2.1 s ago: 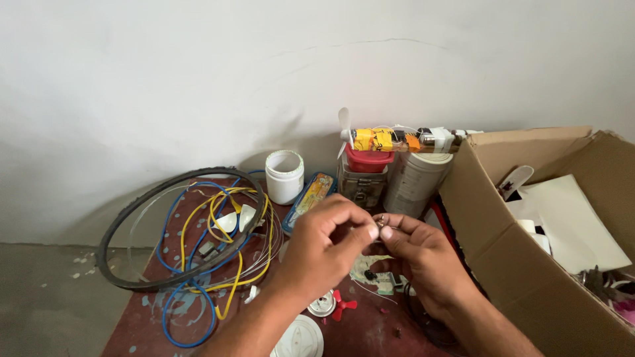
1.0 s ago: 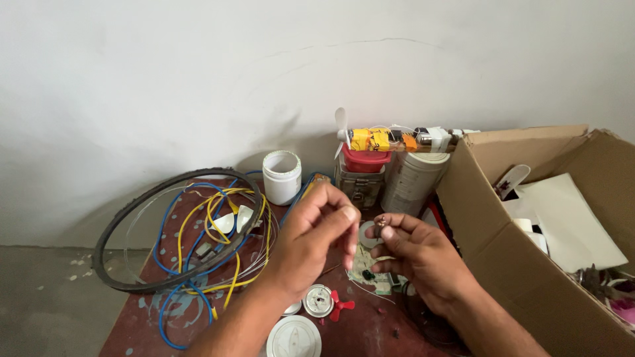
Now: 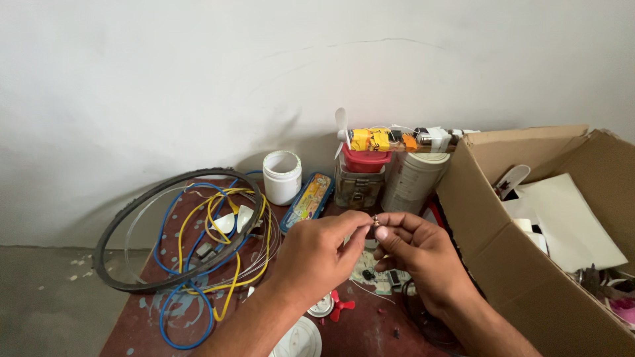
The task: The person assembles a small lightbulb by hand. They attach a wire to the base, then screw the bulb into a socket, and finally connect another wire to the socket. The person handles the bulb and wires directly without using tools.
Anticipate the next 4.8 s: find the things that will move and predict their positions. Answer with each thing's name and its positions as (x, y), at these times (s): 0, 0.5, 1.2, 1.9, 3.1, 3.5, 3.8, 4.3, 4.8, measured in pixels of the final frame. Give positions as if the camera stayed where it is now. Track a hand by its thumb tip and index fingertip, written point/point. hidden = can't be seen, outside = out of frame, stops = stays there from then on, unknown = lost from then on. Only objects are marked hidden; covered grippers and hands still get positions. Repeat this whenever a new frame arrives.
small metal motor rotor: (376, 223) (374, 227) (378, 223) (378, 237) (397, 229) (396, 231) (389, 231) (388, 236) (398, 230)
thin copper wire: hidden hidden hidden (363, 222) (347, 221) (347, 224) (340, 221) (354, 223) (369, 225)
left hand: (367, 232)/(368, 219) (365, 226)/(368, 225) (369, 232)/(364, 226) (352, 230)/(337, 236) (303, 220)/(290, 224) (302, 226)/(287, 232) (312, 198)/(303, 217) (357, 237)/(339, 230) (350, 240)/(330, 243)
right hand: (382, 230)/(373, 225) (378, 234)/(375, 223) (382, 229)/(377, 219) (385, 238)/(369, 228) (406, 218)/(395, 224) (404, 223)/(391, 225) (395, 231)/(382, 231) (394, 233)/(378, 235) (404, 224)/(389, 224)

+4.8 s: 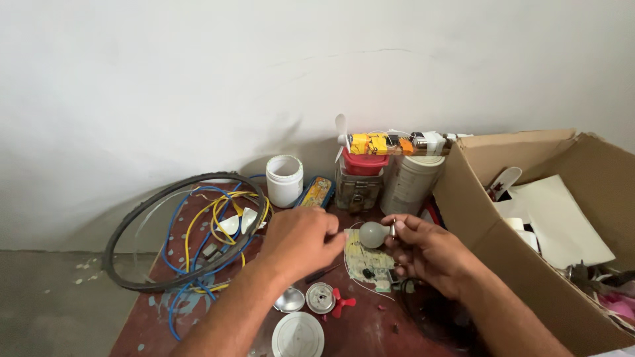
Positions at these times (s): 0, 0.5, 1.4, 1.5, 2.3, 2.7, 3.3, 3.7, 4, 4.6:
small metal motor rotor: (392, 229) (391, 218) (414, 212) (413, 215) (431, 207) (437, 204) (418, 234) (418, 230) stops
thin copper wire: (363, 224) (354, 214) hidden hidden hidden hidden hidden hidden hidden hidden
left hand: (345, 238)/(326, 241) (323, 211)/(304, 218) (262, 209)/(241, 215) (253, 209)/(235, 215) (240, 205)/(224, 217) (235, 203)/(222, 217) (211, 176)/(210, 192) (221, 184)/(222, 197) (216, 183)/(216, 198) (217, 183)/(216, 198)
right hand: (397, 223)/(383, 223) (394, 219)/(382, 221) (414, 217)/(402, 214) (411, 222)/(405, 219) (429, 213)/(420, 211) (436, 210)/(424, 207) (417, 239)/(410, 240) (419, 235)/(412, 235) stops

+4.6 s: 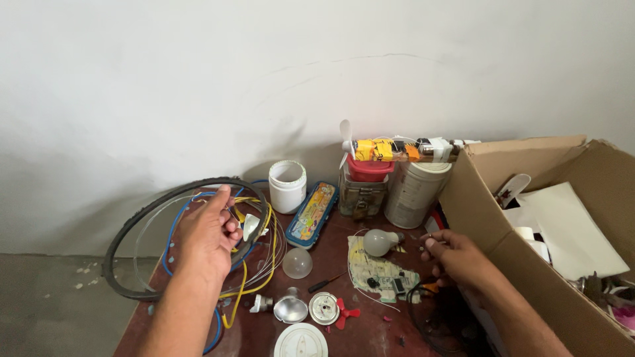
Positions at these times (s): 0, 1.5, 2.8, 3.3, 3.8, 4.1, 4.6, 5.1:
small metal motor rotor: (429, 236) (438, 218) (442, 212) (427, 225) (388, 248) hidden hidden hidden
thin copper wire: hidden hidden hidden hidden (365, 239) (357, 252) stops
left hand: (227, 189)/(226, 204) (213, 190)/(206, 211) (236, 196)/(238, 200) (267, 200)/(271, 190) (342, 228)/(346, 215) (344, 230)/(346, 218) (352, 241)/(351, 229) (351, 244)/(347, 231)
right hand: (429, 242)/(423, 244) (447, 217)/(431, 214) (439, 219)/(433, 218) (428, 231)/(422, 230) (389, 249)/(385, 249) (369, 268)/(371, 263) (362, 262)/(368, 257) (369, 266)/(364, 251)

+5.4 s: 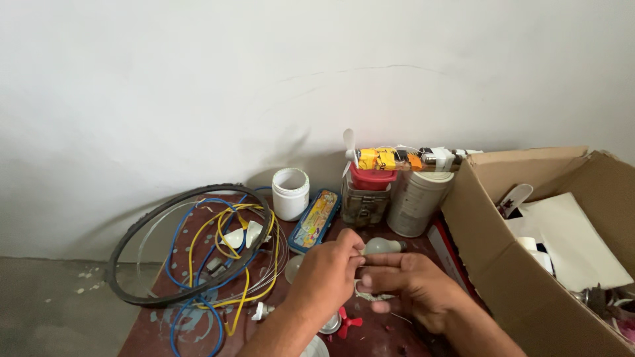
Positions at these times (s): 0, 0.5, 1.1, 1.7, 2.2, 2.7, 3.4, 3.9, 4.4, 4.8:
thin copper wire: (363, 261) (364, 274) (376, 261) (383, 249) (377, 254) (371, 258) (387, 241) (378, 252) (369, 263) (368, 266)
left hand: (359, 258)/(358, 245) (355, 273)/(361, 263) (370, 285)/(369, 286) (371, 282)/(371, 282) (358, 269)/(361, 267) (355, 250)/(358, 246) (367, 263)/(369, 258) (357, 255)/(364, 250) (355, 252)/(361, 248) (361, 254)/(363, 250)
right hand: (368, 281)/(358, 266) (370, 287)/(363, 289) (386, 250)/(376, 250) (404, 238)/(388, 235) (398, 241)/(379, 242) (383, 257)/(372, 266) (411, 234)/(393, 233) (397, 246)/(381, 252) (381, 260)/(370, 272) (370, 268)/(360, 269)

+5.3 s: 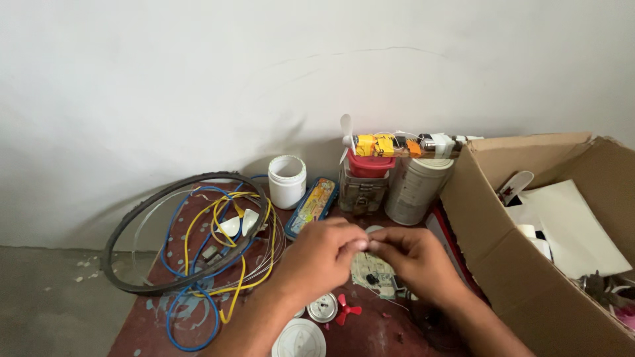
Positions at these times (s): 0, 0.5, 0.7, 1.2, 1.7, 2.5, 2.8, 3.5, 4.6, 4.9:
thin copper wire: (370, 242) (372, 238) (361, 254) (384, 229) (391, 239) (423, 208) (391, 224) (368, 242) (363, 247) (386, 220)
left hand: (362, 244)/(364, 240) (369, 259)/(367, 259) (354, 242)/(357, 239) (372, 249)/(370, 253) (352, 258)/(355, 259) (340, 247)/(341, 249) (359, 256)/(364, 237) (360, 243)/(359, 241) (356, 241)/(357, 239) (362, 253)/(364, 250)
right hand: (371, 247)/(363, 244) (381, 236)/(370, 232) (367, 257)/(357, 257) (393, 226)/(382, 220) (402, 228)/(393, 234) (436, 198)/(426, 198) (408, 216)/(392, 220) (372, 243)/(363, 243) (365, 247)/(356, 246) (401, 217)/(385, 213)

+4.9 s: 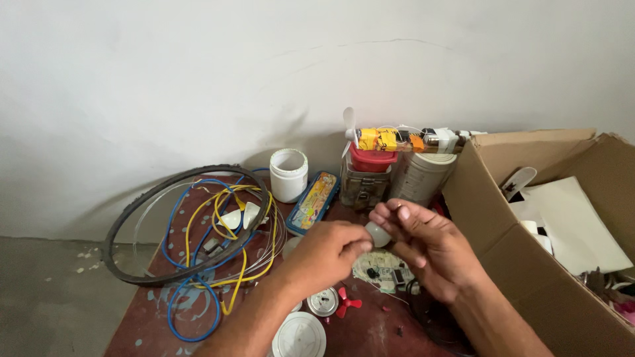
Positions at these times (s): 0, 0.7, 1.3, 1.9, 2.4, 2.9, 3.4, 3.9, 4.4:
thin copper wire: (391, 213) (400, 214) (367, 242) (422, 200) (375, 230) (365, 245) (397, 205) (385, 212) (356, 244)
left hand: (366, 246)/(367, 243) (354, 239)/(353, 243) (356, 241)/(358, 241) (354, 244)/(356, 241) (345, 230)/(348, 228) (348, 246)/(351, 246) (358, 249)/(363, 249) (356, 236)/(358, 233) (346, 224)/(349, 223)
right hand: (406, 210)/(390, 206) (411, 201)/(399, 200) (379, 247)/(373, 244) (439, 199)/(430, 193) (388, 225)/(375, 227) (375, 249)/(368, 242) (414, 203)/(400, 199) (403, 208)/(389, 206) (361, 244)/(354, 248)

